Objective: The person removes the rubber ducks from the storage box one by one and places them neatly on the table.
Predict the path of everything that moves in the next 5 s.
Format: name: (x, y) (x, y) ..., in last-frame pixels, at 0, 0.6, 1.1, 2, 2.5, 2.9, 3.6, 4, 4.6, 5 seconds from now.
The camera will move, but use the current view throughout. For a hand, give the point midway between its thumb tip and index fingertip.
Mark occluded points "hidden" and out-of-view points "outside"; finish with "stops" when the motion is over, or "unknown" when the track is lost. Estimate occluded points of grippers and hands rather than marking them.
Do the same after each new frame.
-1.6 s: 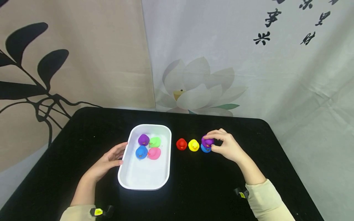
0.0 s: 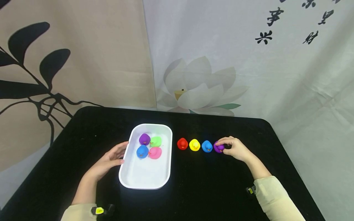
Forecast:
right hand: (216, 148) (216, 148) (217, 143) (192, 141) (170, 145) (154, 149) (139, 150) (137, 150) stops

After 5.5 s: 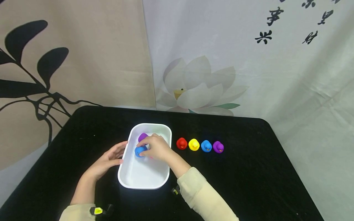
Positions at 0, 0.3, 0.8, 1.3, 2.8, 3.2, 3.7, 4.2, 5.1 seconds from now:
blue rubber duck: (141, 151) (142, 149) (145, 145) (153, 141) (205, 137) (214, 140) (223, 141) (230, 143) (231, 148)
right hand: (135, 150) (136, 148) (141, 145) (149, 142) (202, 139) (212, 140) (220, 141) (227, 143) (229, 147)

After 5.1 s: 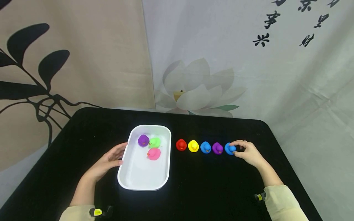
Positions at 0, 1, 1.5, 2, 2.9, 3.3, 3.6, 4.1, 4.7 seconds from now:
right hand: (228, 148) (229, 147) (226, 143) (211, 144) (172, 148) (157, 150) (151, 151) (146, 150) (147, 152)

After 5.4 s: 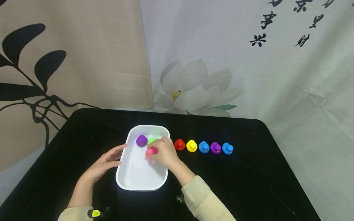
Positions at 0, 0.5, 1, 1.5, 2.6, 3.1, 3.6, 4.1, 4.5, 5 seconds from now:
pink rubber duck: (152, 152) (152, 150) (155, 146) (167, 143) (198, 143) (214, 145) (228, 144) (236, 144) (239, 145) (240, 149)
right hand: (145, 151) (145, 148) (150, 146) (163, 143) (196, 144) (212, 145) (225, 145) (234, 145) (237, 145) (238, 148)

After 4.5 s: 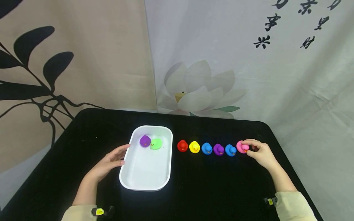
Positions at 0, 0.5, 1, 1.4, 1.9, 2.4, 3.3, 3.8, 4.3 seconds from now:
right hand: (240, 147) (242, 149) (241, 151) (240, 150) (241, 149) (237, 144) (206, 141) (186, 141) (168, 142)

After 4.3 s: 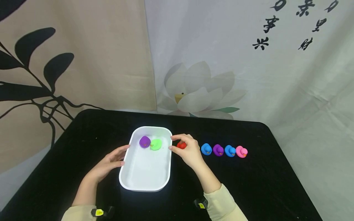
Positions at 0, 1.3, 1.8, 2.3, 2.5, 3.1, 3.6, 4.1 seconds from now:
green rubber duck: (156, 144) (156, 144) (156, 145) (155, 144) (156, 144) (155, 142) (157, 139) (161, 137)
right hand: (167, 142) (150, 141) (149, 142) (149, 142) (149, 143) (150, 140) (152, 138) (157, 137)

